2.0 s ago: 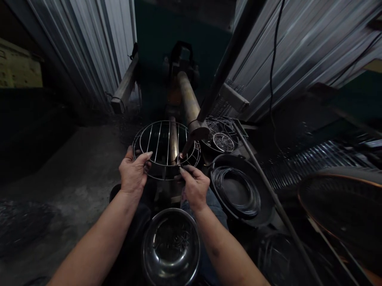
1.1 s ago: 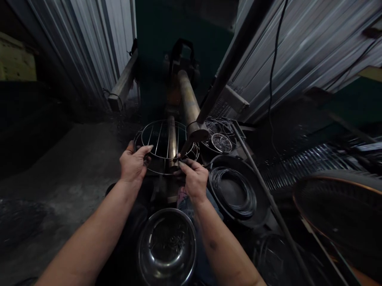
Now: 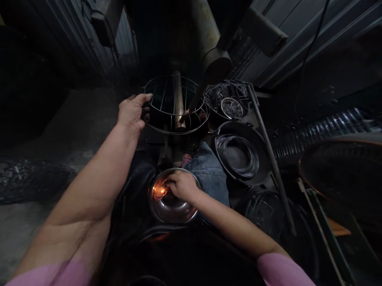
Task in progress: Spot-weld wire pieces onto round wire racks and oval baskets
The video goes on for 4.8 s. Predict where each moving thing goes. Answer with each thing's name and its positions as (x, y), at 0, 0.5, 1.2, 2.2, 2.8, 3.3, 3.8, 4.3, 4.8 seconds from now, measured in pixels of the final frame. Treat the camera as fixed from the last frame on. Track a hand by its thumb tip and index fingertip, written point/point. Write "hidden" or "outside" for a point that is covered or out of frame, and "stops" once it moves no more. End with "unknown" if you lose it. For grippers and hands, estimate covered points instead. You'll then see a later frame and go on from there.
round wire rack: (175, 105) (173, 103) (170, 101) (173, 99) (173, 102) (173, 104) (170, 106) (171, 107) (168, 102)
short wire piece: hidden hidden hidden hidden hidden hidden hidden (187, 132) (180, 125)
left hand: (149, 94)/(143, 97) (152, 96)/(142, 98) (152, 100)/(141, 99) (155, 97)/(144, 100) (155, 98)/(143, 99) (154, 95)/(143, 97) (147, 100)/(137, 100) (153, 108)/(142, 108) (154, 108)/(141, 107)
right hand: (170, 182)/(168, 182) (178, 189)/(171, 188) unknown

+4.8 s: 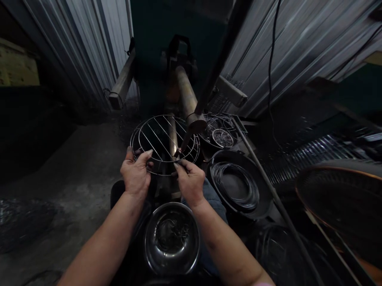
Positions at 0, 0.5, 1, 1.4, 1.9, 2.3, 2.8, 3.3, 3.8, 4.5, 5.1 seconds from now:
short wire piece: hidden hidden hidden hidden hidden hidden hidden (181, 164) (178, 160) (179, 155) (178, 160)
left hand: (153, 151)/(142, 149) (157, 147)/(146, 145) (158, 143)/(146, 144) (158, 142)/(146, 143) (158, 142)/(146, 143) (152, 136)/(144, 138) (149, 145)/(139, 146) (152, 150)/(142, 148) (154, 148)/(143, 145) (156, 142)/(145, 142) (156, 141)/(145, 141)
right hand: (176, 164)/(174, 164) (180, 164)/(179, 163) (181, 158)/(179, 158) (181, 162)/(180, 162) (179, 162)/(179, 161) (184, 170)/(184, 163) (167, 242)/(164, 239) (184, 168)/(181, 166) (180, 161)/(179, 161) (182, 154)/(181, 156) (179, 162)/(179, 161)

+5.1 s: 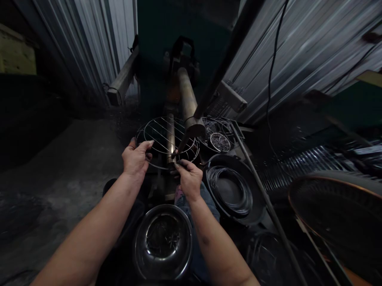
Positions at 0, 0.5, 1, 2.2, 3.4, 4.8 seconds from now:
round wire rack: (168, 143) (167, 145) (163, 144) (157, 146) (161, 143) (167, 144)
short wire piece: hidden hidden hidden (204, 213) (172, 164) (176, 162)
right hand: (176, 163)/(176, 162) (179, 166)/(179, 164) (158, 232)/(159, 228) (200, 215)/(205, 212) (173, 166)/(172, 163) (176, 164)/(175, 164)

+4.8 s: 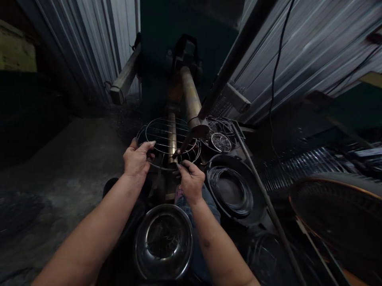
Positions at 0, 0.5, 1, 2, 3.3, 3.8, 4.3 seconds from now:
short wire piece: hidden hidden hidden (178, 179) (178, 159) (177, 161) hidden
right hand: (178, 164)/(177, 164) (173, 200)/(169, 197) (171, 233)/(165, 230) (178, 184)/(175, 182) (179, 161)/(179, 162) (179, 165)/(178, 163) (180, 185)/(178, 180)

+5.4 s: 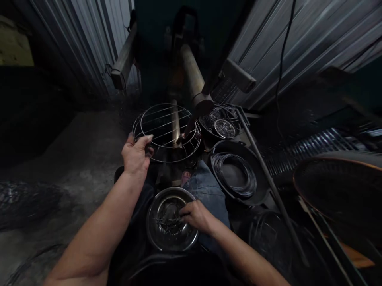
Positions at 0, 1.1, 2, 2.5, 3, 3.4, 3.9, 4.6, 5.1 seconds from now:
round wire rack: (167, 133) (167, 126) (171, 126) (173, 128) (172, 128) (168, 131) (170, 128) (167, 127) (170, 125)
short wire piece: (180, 214) (179, 148) (181, 143) (181, 148) hidden hidden hidden hidden hidden
short wire piece: hidden hidden hidden hidden hidden (175, 199) (183, 149) (181, 148) (183, 145)
left hand: (153, 136)/(142, 135) (158, 133)/(146, 132) (162, 126)/(150, 126) (162, 127)/(150, 128) (156, 124)/(146, 122) (154, 130)/(143, 131) (159, 133)/(147, 132) (155, 131)/(144, 128) (157, 128)/(146, 126)
right hand: (184, 215)/(178, 218) (179, 149)/(178, 149) (182, 144)/(181, 146) (182, 148)/(181, 148) (168, 213)/(163, 207) (177, 199)/(172, 198) (183, 152)/(181, 149) (181, 150)/(180, 149) (183, 146)/(182, 146)

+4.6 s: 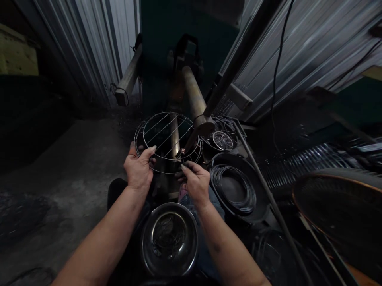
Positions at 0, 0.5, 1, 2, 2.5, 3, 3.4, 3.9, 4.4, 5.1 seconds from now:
short wire piece: hidden hidden hidden hidden hidden hidden hidden (180, 180) (179, 162) (181, 165)
left hand: (156, 146)/(145, 143) (159, 143)/(148, 140) (160, 142)/(149, 141) (160, 140)/(149, 139) (162, 140)/(150, 139) (155, 134)/(147, 134) (150, 143)/(138, 143) (153, 146)/(143, 145) (158, 148)/(147, 143) (158, 148)/(147, 146)
right hand: (182, 166)/(181, 165) (183, 162)/(183, 161) (185, 161)/(184, 161) (184, 164)/(183, 162) (183, 164)/(182, 162) (177, 203)/(172, 198) (177, 235)/(173, 233) (182, 183)/(178, 182) (181, 163)/(179, 162) (181, 167)/(179, 164)

